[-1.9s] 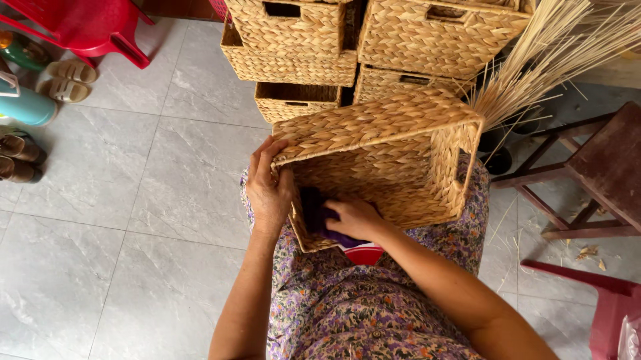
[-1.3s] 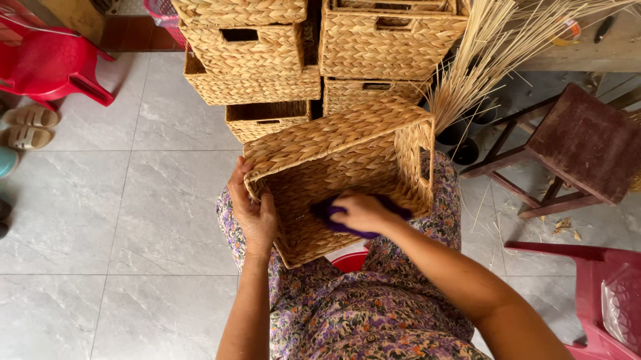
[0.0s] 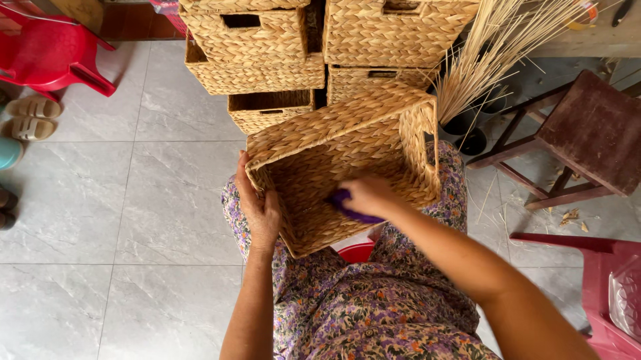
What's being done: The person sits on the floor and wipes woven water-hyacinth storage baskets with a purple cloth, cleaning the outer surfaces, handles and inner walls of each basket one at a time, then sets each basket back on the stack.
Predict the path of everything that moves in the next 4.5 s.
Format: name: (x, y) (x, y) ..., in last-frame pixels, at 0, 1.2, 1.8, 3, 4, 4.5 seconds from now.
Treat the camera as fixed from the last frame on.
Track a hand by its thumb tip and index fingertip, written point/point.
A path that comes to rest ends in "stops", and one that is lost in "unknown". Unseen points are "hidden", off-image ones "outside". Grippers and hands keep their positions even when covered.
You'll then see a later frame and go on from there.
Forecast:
purple cloth: (349, 205) (365, 193) (320, 223) (382, 189) (374, 190) (362, 158)
left hand: (265, 196)/(245, 154) (270, 195)/(246, 156) (267, 200)/(241, 160) (274, 197)/(250, 161) (278, 207)/(271, 183) (273, 213)/(273, 190)
right hand: (345, 203)/(338, 192) (363, 211)/(370, 187) (323, 228)/(318, 213) (388, 192)/(389, 178) (381, 196)/(381, 181) (369, 170)/(366, 162)

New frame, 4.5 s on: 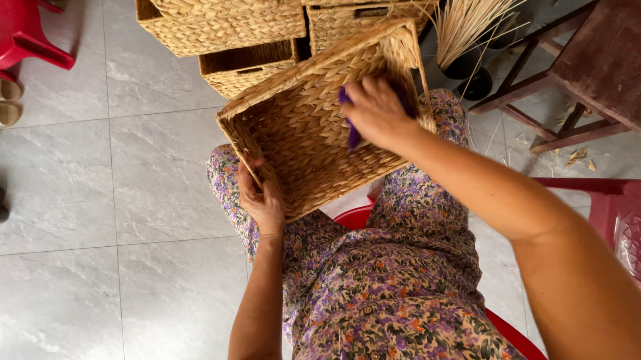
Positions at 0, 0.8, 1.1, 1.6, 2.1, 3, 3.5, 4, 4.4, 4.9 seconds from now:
purple cloth: (353, 112) (383, 130) (363, 155) (286, 115) (350, 106) (352, 98) (277, 135) (346, 123) (293, 166) (363, 121)
shallow woven basket with handle slots: (325, 118) (336, 122) (335, 119) (338, 118) (340, 119) (342, 118) (337, 116) (342, 117) (336, 117) (342, 113)
left hand: (261, 183)/(257, 158) (269, 182)/(267, 161) (269, 174)/(266, 158) (268, 175)/(263, 159) (273, 176)/(270, 160) (273, 179)/(270, 158) (269, 182)/(265, 160) (276, 183)/(272, 158) (271, 184)/(268, 160) (274, 179)/(271, 156)
right hand: (361, 125)/(357, 116) (398, 146)/(399, 139) (344, 162)/(346, 162) (294, 151)/(268, 139) (355, 108)/(355, 83) (339, 115)/(351, 67) (297, 152)/(277, 140) (356, 141)/(355, 120) (318, 178)/(294, 165) (367, 119)/(379, 111)

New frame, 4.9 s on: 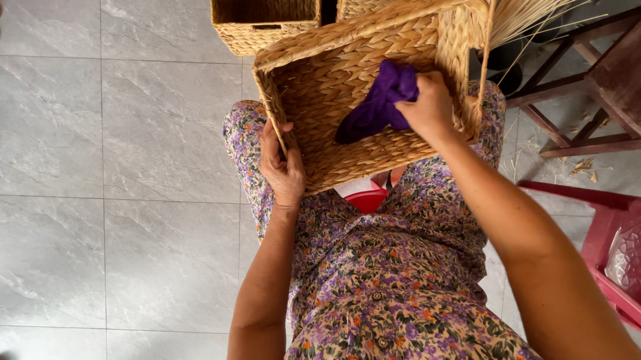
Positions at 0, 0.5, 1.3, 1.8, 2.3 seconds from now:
purple cloth: (386, 100) (312, 86) (303, 107) (392, 86) (300, 130)
shallow woven basket with handle slots: (371, 88) (367, 93) (366, 91) (372, 94) (356, 91)
right hand: (390, 98)/(405, 91) (323, 97)/(302, 85) (306, 132)/(289, 113) (407, 106)/(404, 77) (306, 158)/(292, 141)

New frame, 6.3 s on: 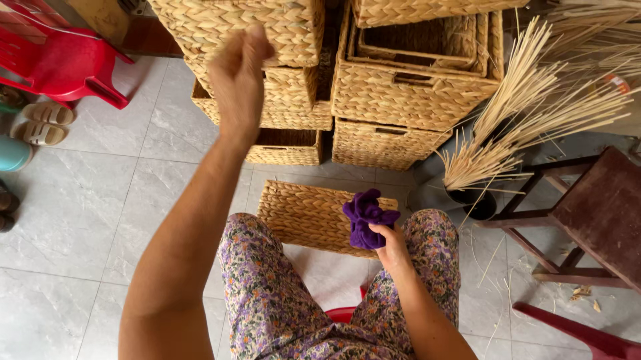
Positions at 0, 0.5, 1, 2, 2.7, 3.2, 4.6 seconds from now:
purple cloth: (369, 218) (368, 220) (367, 218) (475, 207) (484, 241) (270, 239) (428, 201)
large woven water-hyacinth basket: (245, 28) (236, 24) (189, 43) (301, 217) (326, 229) (328, 222) (326, 223)
left hand: (262, 32)/(271, 52) outside outside (160, 189)/(187, 178) (214, 223)/(214, 190) (207, 219)/(217, 201) (207, 211)/(225, 193)
right hand: (369, 219)/(371, 205) (370, 222)/(371, 208) (368, 219)/(370, 204) (470, 218)/(467, 190) (492, 242)/(504, 223) (262, 291)/(252, 269) (438, 216)/(434, 202)

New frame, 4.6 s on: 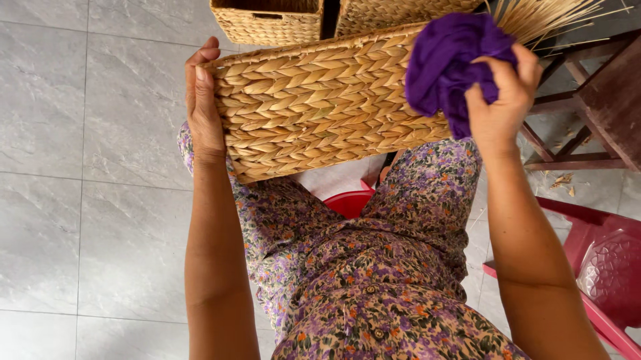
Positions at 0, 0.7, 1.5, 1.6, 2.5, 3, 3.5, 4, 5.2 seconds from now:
purple cloth: (456, 68) (301, 105) (446, 83) (433, 87) (311, 121) (371, 94) (330, 99) (403, 99) (406, 112)
large woven water-hyacinth basket: (335, 100) (350, 96) (340, 99) (342, 101) (346, 97) (351, 97) (352, 94) (349, 100) (324, 108)
left hand: (199, 69)/(216, 51) (187, 71)/(216, 52) (192, 69)/(217, 49) (192, 71)/(219, 52) (194, 74)/(212, 54) (198, 73)/(218, 53) (194, 71)/(217, 51) (194, 76)/(217, 56) (179, 80)/(192, 55)
right hand: (464, 87)/(464, 68) (277, 158)/(259, 129) (458, 77)/(475, 37) (417, 111)/(444, 60) (319, 140)/(317, 120) (359, 109)/(366, 91) (346, 102)/(341, 83) (375, 124)/(395, 95) (388, 132)/(402, 116)

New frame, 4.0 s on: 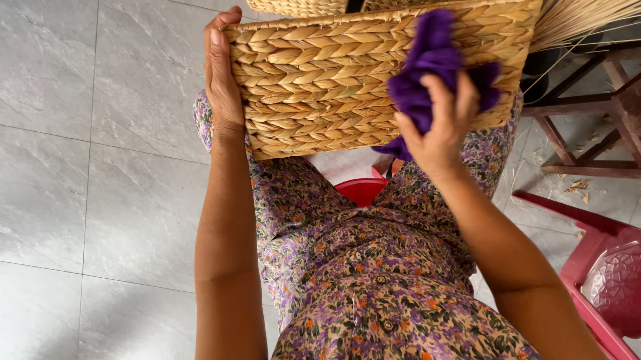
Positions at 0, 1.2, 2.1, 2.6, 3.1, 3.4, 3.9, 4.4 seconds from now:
purple cloth: (433, 82) (434, 97) (517, 108) (557, 128) (439, 86) (308, 118) (484, 83) (281, 116)
large woven water-hyacinth basket: (376, 78) (346, 85) (369, 80) (373, 85) (372, 76) (372, 76) (341, 85) (371, 75)
left hand: (212, 37)/(237, 17) (195, 39)/(211, 14) (418, 134)/(448, 47) (414, 130)/(436, 66) (360, 188)/(369, 180) (363, 165)/(371, 155) (247, 104)/(229, 77) (225, 90)/(216, 53)
right hand: (399, 107)/(425, 76) (411, 116)/(429, 101) (555, 103)/(558, 83) (607, 133)/(607, 110) (415, 113)/(437, 95) (302, 164)/(299, 127) (471, 103)/(490, 81) (271, 168)/(262, 135)

